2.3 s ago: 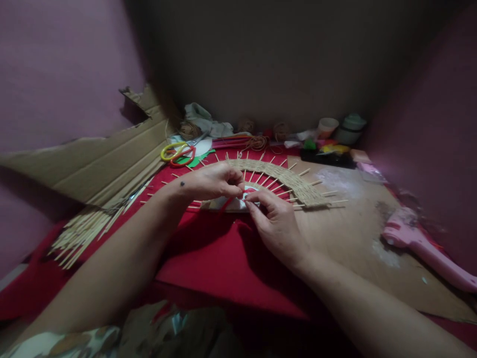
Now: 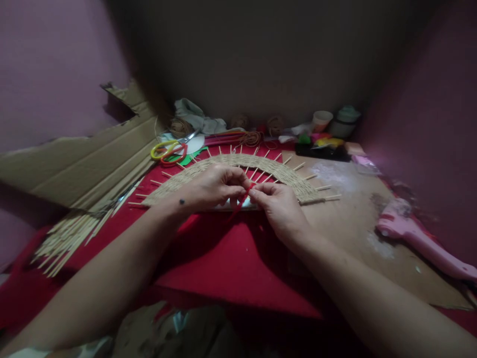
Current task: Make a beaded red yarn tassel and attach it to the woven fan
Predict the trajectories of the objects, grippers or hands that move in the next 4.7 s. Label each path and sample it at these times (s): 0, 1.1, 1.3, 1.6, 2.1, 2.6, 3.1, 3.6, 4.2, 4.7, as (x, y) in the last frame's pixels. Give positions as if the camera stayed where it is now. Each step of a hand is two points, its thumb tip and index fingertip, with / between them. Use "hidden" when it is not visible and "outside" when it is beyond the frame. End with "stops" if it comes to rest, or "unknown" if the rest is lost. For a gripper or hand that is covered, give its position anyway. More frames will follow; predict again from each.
left hand: (245, 193)/(248, 195) (245, 185)/(243, 191) (245, 183)/(245, 188) (244, 185)/(243, 191) (245, 184)/(246, 190) (246, 186)/(249, 189) (245, 189)/(249, 189) (248, 191)/(250, 192) (247, 188)/(244, 194) (242, 179)/(240, 188)
right hand: (247, 191)/(250, 200) (247, 182)/(253, 196) (249, 184)/(256, 198) (249, 180)/(251, 194) (250, 185)/(255, 195) (249, 185)/(257, 197) (251, 186)/(258, 197) (250, 186)/(257, 197) (248, 185)/(253, 196) (260, 180)/(261, 186)

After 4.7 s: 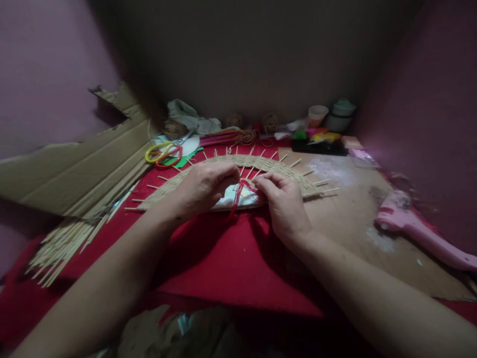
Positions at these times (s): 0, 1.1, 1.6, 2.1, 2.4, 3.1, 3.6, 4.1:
red yarn bundle: (238, 197) (240, 208) (230, 217) (236, 219) (236, 219) (244, 217) (245, 218) (242, 208)
left hand: (236, 178)/(235, 187) (237, 173)/(236, 182) (231, 165)/(231, 170) (225, 162)/(224, 166) (220, 159)/(220, 163) (215, 159)/(210, 161) (207, 159)/(203, 160) (202, 149)/(197, 151)
right hand: (255, 178)/(256, 184) (237, 201)/(227, 196) (238, 210)/(218, 204) (238, 191)/(221, 204) (244, 180)/(221, 207) (238, 204)/(235, 211) (239, 205)/(233, 212) (242, 187)/(226, 204)

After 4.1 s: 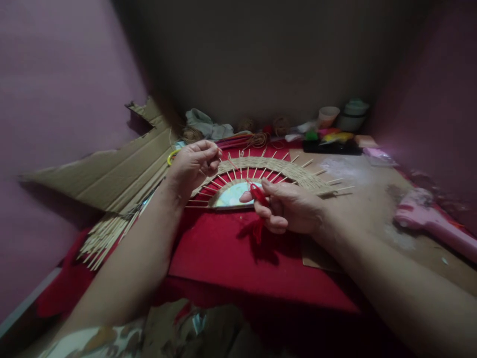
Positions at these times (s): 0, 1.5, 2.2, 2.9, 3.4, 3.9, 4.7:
red yarn bundle: (258, 204) (270, 207) (259, 200) (261, 200) (258, 190) (251, 192) (245, 184)
left hand: (221, 151)/(216, 153) (220, 155)/(218, 153) (210, 114)/(208, 109) (218, 115)/(203, 100) (208, 112)/(196, 101) (182, 118)/(171, 97) (135, 36)/outside
right hand: (258, 183)/(244, 199) (260, 190)/(260, 198) (266, 173)/(252, 186) (260, 195)/(249, 197) (258, 193)/(257, 202) (255, 209)/(258, 218) (253, 210)/(256, 220)

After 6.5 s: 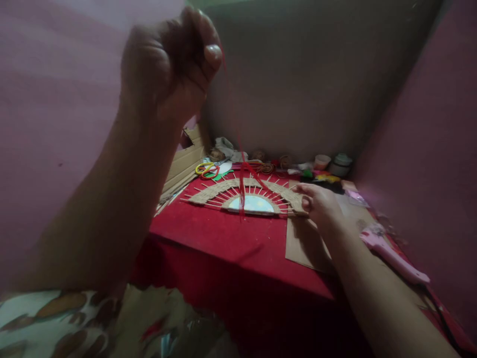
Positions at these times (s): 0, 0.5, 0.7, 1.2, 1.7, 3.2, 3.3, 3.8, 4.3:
red yarn bundle: (244, 182) (213, 156) (218, 198) (242, 238) (276, 224) (267, 186) (266, 184) (262, 194) (267, 198)
left hand: (184, 29)/(202, 21) outside (202, 61)/(208, 63) (208, 113)/(200, 109) (218, 172)/(214, 169) (250, 178)/(246, 180) (247, 176)/(243, 177) (255, 186)/(252, 189) (259, 194)/(257, 196)
right hand: (300, 187)/(300, 185) (310, 199)/(314, 195) (286, 182)/(282, 182) (242, 210)/(236, 216) (265, 211)/(265, 219) (287, 198)/(291, 205) (288, 198)/(293, 205) (290, 186)/(293, 176) (267, 199)/(265, 207)

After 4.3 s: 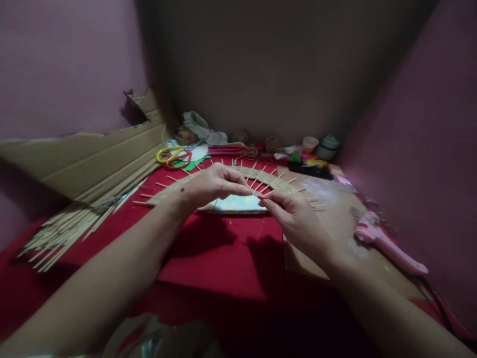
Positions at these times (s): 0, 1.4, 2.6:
red yarn bundle: (261, 198) (322, 228) (322, 228)
left hand: (251, 193)/(247, 195) (231, 212)/(227, 213) (238, 208)/(234, 211)
right hand: (262, 200)/(259, 211) (326, 189)/(329, 180) (254, 210)/(250, 199)

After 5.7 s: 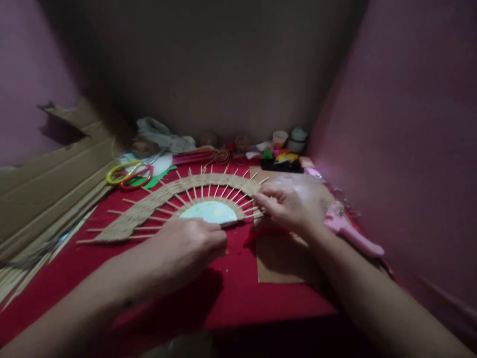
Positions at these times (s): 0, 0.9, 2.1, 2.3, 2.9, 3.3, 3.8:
small paper cup: (279, 140) (279, 140) (279, 140) (279, 140) (278, 136) (278, 142) (301, 194)
left hand: (223, 249)/(216, 260) (252, 216)/(250, 235) (267, 282)/(256, 278) (273, 282)/(259, 283) (274, 239)/(284, 251) (267, 290)/(260, 289) (269, 285)/(271, 291)
right hand: (255, 196)/(265, 211) (239, 222)/(249, 223) (269, 168)/(272, 170) (277, 150)/(280, 147) (275, 141)/(278, 140) (279, 147)/(284, 154) (307, 204)/(307, 212)

